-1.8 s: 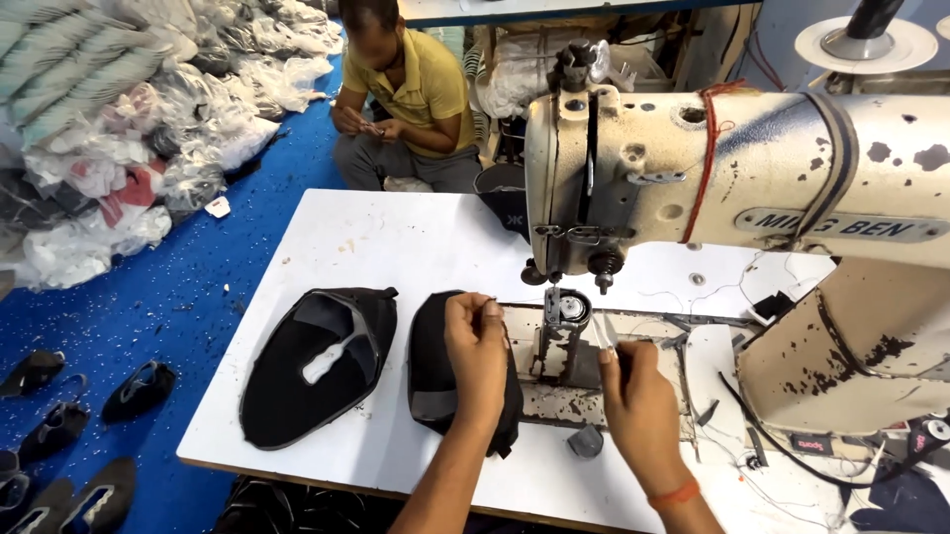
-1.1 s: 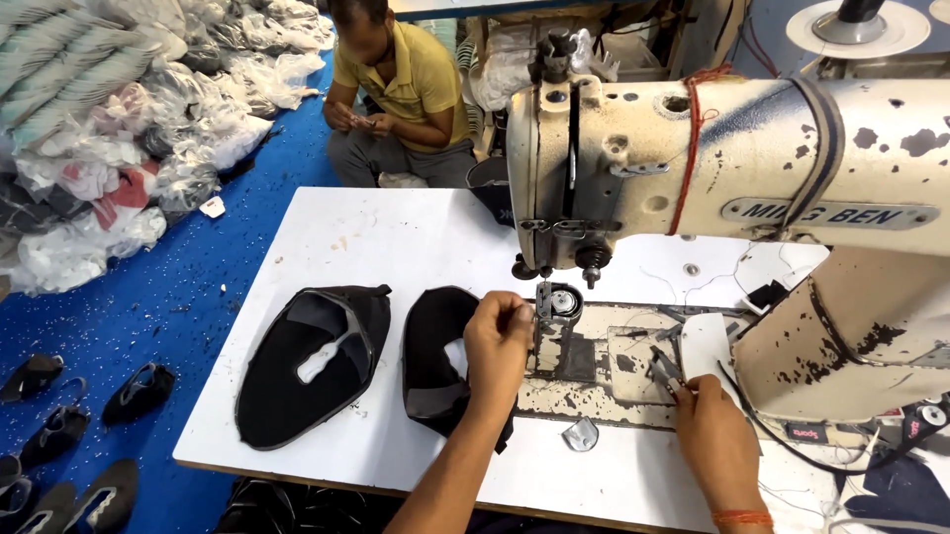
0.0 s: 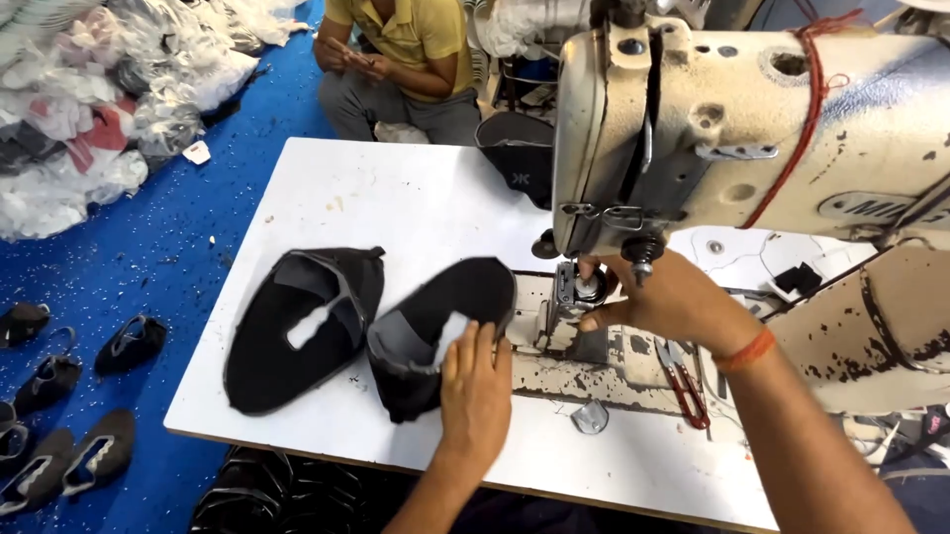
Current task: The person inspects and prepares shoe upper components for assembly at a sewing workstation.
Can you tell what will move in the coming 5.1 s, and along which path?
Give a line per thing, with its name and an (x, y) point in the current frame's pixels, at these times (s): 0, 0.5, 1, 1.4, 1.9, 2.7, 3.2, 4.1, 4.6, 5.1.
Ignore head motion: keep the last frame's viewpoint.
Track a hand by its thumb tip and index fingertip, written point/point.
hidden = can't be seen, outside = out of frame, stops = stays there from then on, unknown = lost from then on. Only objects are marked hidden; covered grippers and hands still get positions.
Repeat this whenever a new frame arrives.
small metal bobbin: (589, 286) (589, 286) (591, 290) (590, 287) (590, 281) (762, 327) (694, 302) (814, 243) (731, 262) (689, 421)
left hand: (498, 378)/(503, 345) (546, 430)/(552, 419) (546, 434)/(552, 422) (546, 433)/(552, 423) (544, 430)/(551, 421) (542, 353)/(543, 326) (564, 267)/(577, 269) (566, 328)/(562, 306) (593, 302)/(588, 300) (590, 358)/(587, 327)
right hand: (583, 326)/(591, 273) (590, 332)/(607, 279) (579, 318)/(597, 276) (582, 315)/(603, 280) (595, 288)/(589, 267) (790, 314)/(751, 319) (719, 290)/(689, 298) (875, 242)/(830, 251) (766, 251)/(740, 256) (717, 411)/(700, 414)

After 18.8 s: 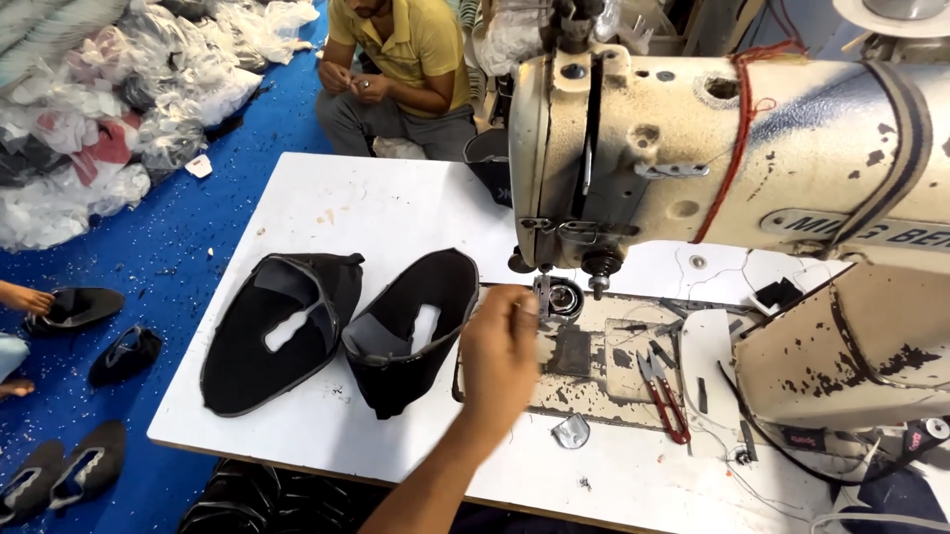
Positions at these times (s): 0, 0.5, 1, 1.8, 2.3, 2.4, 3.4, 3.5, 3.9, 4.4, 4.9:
small metal bobbin: hidden hidden hidden hidden (532, 415) (548, 416) (582, 434) (580, 440) (579, 444) (637, 398) (599, 341)
left hand: (537, 302)/(535, 306) (478, 359)/(480, 346) (538, 435)/(540, 426) (536, 430)/(539, 416) (510, 376)/(545, 360) (517, 379)/(557, 353) (549, 408)/(577, 350) (558, 400)/(586, 356) (533, 370)/(553, 354) (529, 395)/(547, 391) (517, 403)/(524, 399)

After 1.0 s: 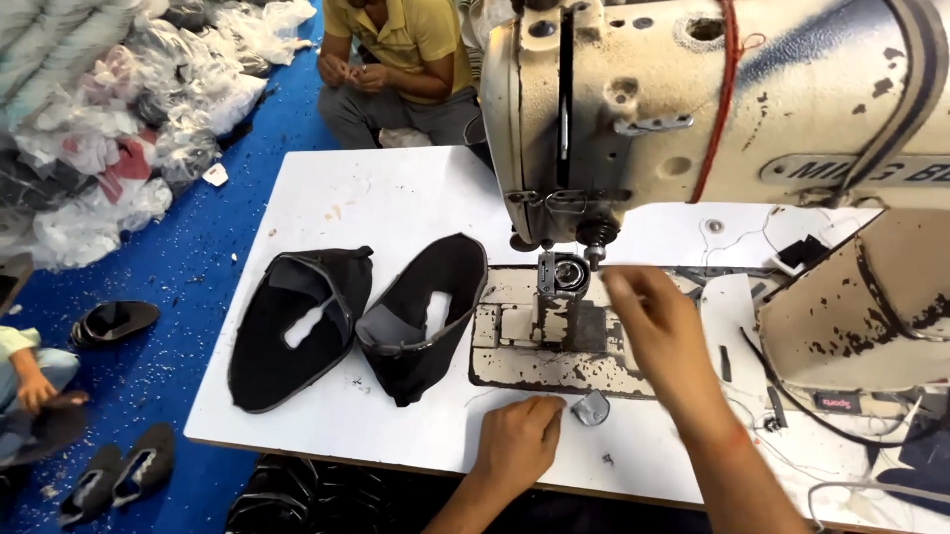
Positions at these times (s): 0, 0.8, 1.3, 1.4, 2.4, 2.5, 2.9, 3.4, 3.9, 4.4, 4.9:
small metal bobbin: hidden hidden (548, 397) (564, 398) (598, 414) (598, 420) (598, 425) (655, 375) (611, 319) (571, 267) (569, 272)
left hand: (557, 417)/(559, 408) (554, 412)/(556, 397) (521, 360)/(557, 341) (527, 362)/(568, 334) (558, 390)/(586, 329) (569, 382)/(597, 335) (543, 352)/(562, 335) (542, 378)/(560, 373) (531, 386)/(538, 382) (558, 314)/(558, 281) (573, 312)/(560, 279)
right hand: (597, 272)/(600, 278) (766, 227)/(753, 241) (581, 424)/(589, 409) (571, 435)/(586, 412) (599, 429)/(610, 406) (607, 429)/(611, 412) (600, 433)/(602, 405) (643, 382)/(640, 372) (573, 271)/(572, 254) (580, 285)/(579, 271) (628, 295)/(609, 272)

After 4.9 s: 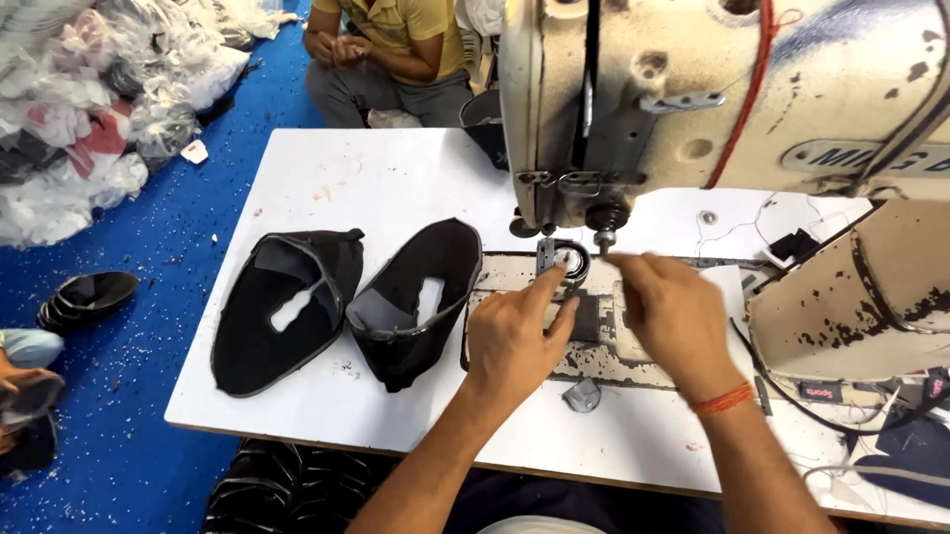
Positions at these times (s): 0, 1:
left hand: (573, 301)/(561, 268) (523, 316)/(494, 329)
right hand: (627, 285)/(610, 262) (610, 377)/(590, 375)

